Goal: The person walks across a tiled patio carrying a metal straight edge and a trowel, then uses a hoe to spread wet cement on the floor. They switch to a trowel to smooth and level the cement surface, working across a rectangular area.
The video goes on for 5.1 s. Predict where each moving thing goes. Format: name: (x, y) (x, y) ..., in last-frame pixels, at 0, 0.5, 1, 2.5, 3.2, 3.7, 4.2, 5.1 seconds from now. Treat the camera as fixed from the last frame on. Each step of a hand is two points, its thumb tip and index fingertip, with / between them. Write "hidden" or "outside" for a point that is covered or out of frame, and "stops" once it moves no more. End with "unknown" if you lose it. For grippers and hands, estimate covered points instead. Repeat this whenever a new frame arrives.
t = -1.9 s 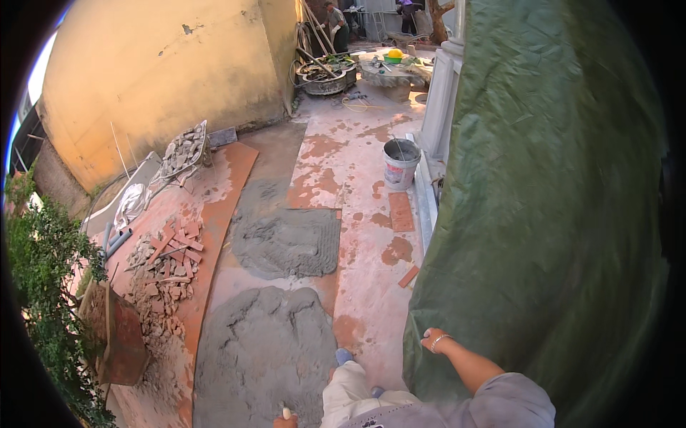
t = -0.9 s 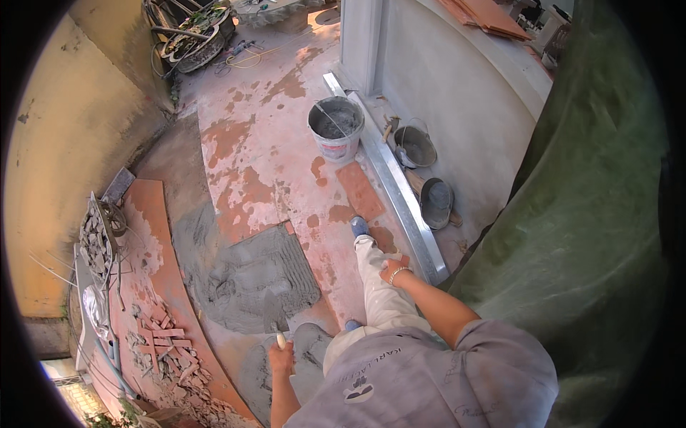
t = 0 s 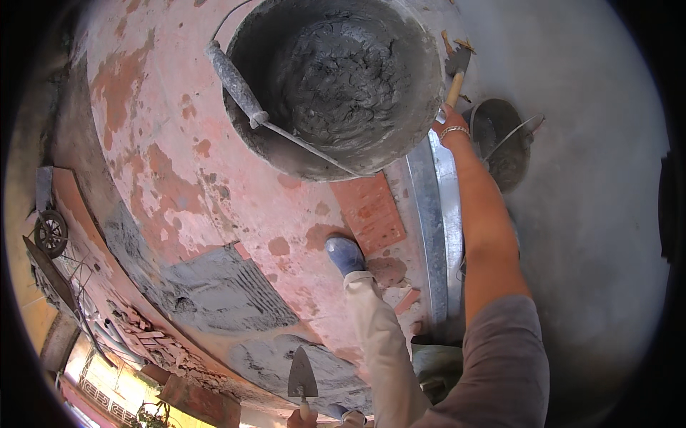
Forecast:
pointed trowel with pale wooden handle: (302, 383) (265, 382) outside outside outside outside outside outside
notched trowel with wooden handle: (458, 68) (555, 84) (213, 403) outside outside outside outside outside
left hand: (314, 409)/(309, 412) (289, 407)/(290, 408) outside outside outside stops
right hand: (431, 120)/(441, 105) (565, 200)/(546, 187) outside outside outside outside outside outside

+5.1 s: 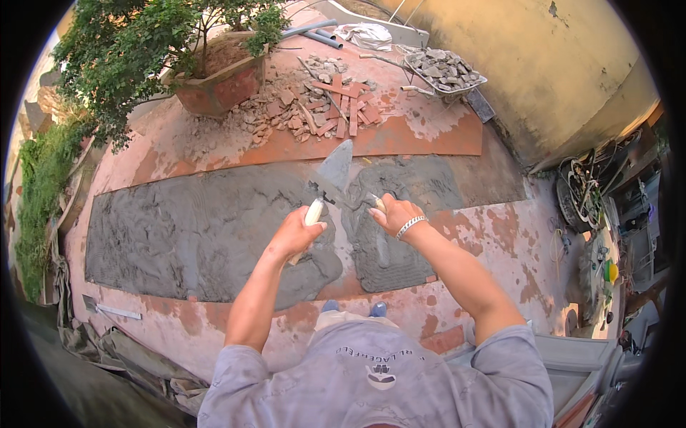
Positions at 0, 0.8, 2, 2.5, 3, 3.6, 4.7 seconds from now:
pointed trowel with pale wooden handle: (326, 185) (329, 182) (350, 192) (320, 194) (317, 205) (318, 190) (325, 196)
notched trowel with wooden handle: (345, 200) (352, 182) (359, 200) (356, 210) (357, 199) (338, 212) (363, 185)
left hand: (327, 228)/(319, 224) (326, 226)/(320, 221) (335, 233)/(327, 227) (292, 217)/(289, 211) (286, 221)/(286, 222) (288, 208)/(288, 208) (299, 222)/(292, 218)
right hand: (378, 206)/(392, 202) (383, 192)/(399, 189) (391, 206)/(405, 203) (379, 232)/(397, 227) (379, 222)/(395, 219) (364, 224)/(381, 224) (371, 211)/(387, 211)

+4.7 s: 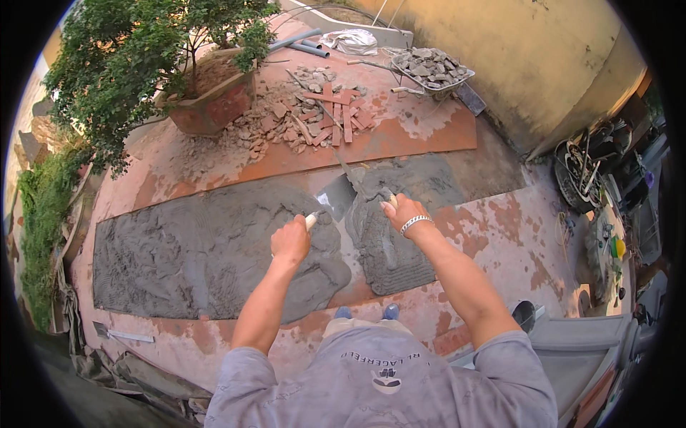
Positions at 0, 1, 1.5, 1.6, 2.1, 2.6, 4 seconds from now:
pointed trowel with pale wooden handle: (329, 203) (328, 206) (303, 251) (301, 257) (295, 288) (290, 315) (347, 272)
notched trowel with wooden handle: (366, 188) (375, 193) (431, 220) (425, 246) (380, 320) (386, 324) (360, 280)
left hand: (306, 231)/(298, 228) (307, 238)/(298, 234) (312, 290)/(307, 287) (316, 309)/(310, 306) (380, 299)/(372, 298) (310, 340)/(299, 338) (337, 280)/(332, 275)
right hand: (376, 213)/(391, 212) (387, 214)/(402, 215) (421, 241)/(429, 240) (424, 266)/(430, 265) (394, 344)/(399, 339) (395, 334)/(401, 336) (370, 288)/(374, 289)

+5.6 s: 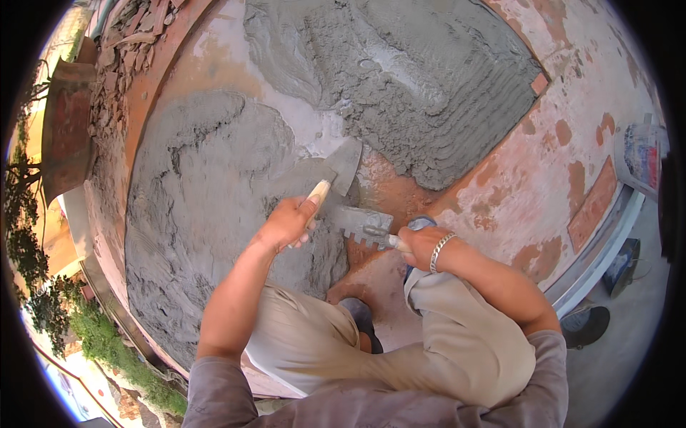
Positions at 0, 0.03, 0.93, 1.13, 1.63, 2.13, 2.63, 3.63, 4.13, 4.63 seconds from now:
pointed trowel with pale wooden handle: (332, 177) (331, 177) (330, 198) (336, 199) (329, 193) (334, 197) (328, 193) (328, 121) (336, 125) (338, 136)
notched trowel with wooden handle: (361, 223) (362, 218) (385, 171) (403, 187) (404, 197) (388, 188) (397, 189) (384, 170) (388, 158) (397, 154)
left hand: (317, 199)/(315, 209) (317, 199)/(315, 210) (304, 217)/(302, 218) (309, 214)/(303, 213) (300, 202)/(280, 202) (301, 204)/(280, 199) (302, 202)/(279, 198) (304, 157)/(304, 182) (300, 161)/(302, 183) (314, 181)/(302, 185)
right hand: (414, 236)/(421, 224) (413, 239)/(420, 226) (418, 223)/(425, 208) (433, 227)/(442, 211) (446, 214)/(451, 205) (445, 198)/(447, 192) (442, 197)/(445, 190) (430, 196)/(439, 185) (432, 188)/(442, 175) (442, 175)/(451, 167)

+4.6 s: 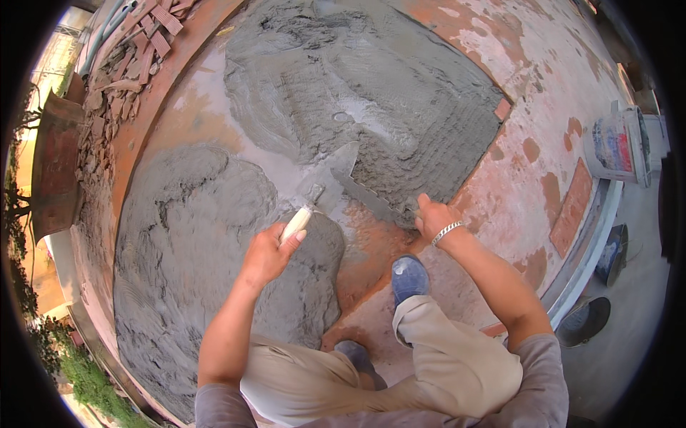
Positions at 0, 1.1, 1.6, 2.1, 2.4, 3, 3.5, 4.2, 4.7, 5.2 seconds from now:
pointed trowel with pale wooden handle: (319, 189) (329, 185) (339, 188) (337, 191) (344, 183) (330, 187) (312, 157) (306, 175) (303, 182) (275, 251)
notched trowel with wooden handle: (375, 200) (430, 153) (369, 209) (450, 155) (388, 179) (496, 182) (507, 215) hidden hidden hidden
left hand: (301, 233)/(289, 238) (303, 232)/(298, 232) (300, 219)/(324, 236) (291, 227)/(316, 248) (300, 222)/(327, 240) (301, 226)/(320, 236) (332, 227)/(316, 203) (191, 256)/(182, 210) (231, 364)/(236, 364) (322, 396)/(318, 398)
right hand: (419, 214)/(427, 205) (449, 193)/(459, 185) (410, 220)/(419, 207) (462, 191)/(471, 184) (429, 205)/(439, 196) (497, 215)/(508, 209) (466, 198)/(466, 188) (368, 181)/(374, 178) (330, 208)/(338, 192) (301, 272)/(303, 259)

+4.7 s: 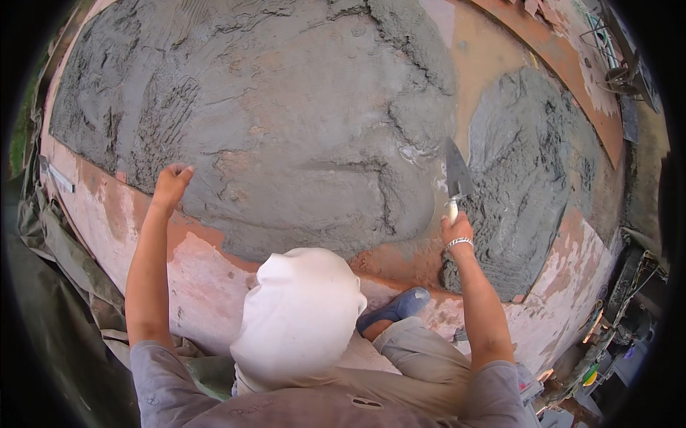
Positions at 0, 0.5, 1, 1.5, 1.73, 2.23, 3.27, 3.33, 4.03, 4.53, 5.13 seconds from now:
pointed trowel with pale wooden handle: (457, 182) (379, 170) (310, 229) (275, 254) (252, 273) (270, 262) (264, 237) (266, 235) (185, 238) (313, 128) (349, 168)
left hand: (194, 170)/(192, 173) (198, 277)/(185, 270) (201, 283)/(186, 269) (199, 286)/(186, 270) (200, 287)/(187, 271) (201, 287)/(186, 270) (203, 289)/(187, 270) (204, 291)/(187, 271) (209, 290)/(192, 270) (206, 290)/(189, 268) (204, 291)/(186, 270)
right hand: (445, 215)/(456, 215) (370, 207)/(384, 204) (345, 264)/(352, 245) (306, 270)/(320, 261) (285, 290)/(295, 279) (302, 282)/(313, 270) (285, 256)/(303, 244) (285, 253)/(305, 242) (203, 243)/(212, 228) (333, 167)/(348, 155) (331, 208)/(348, 207)

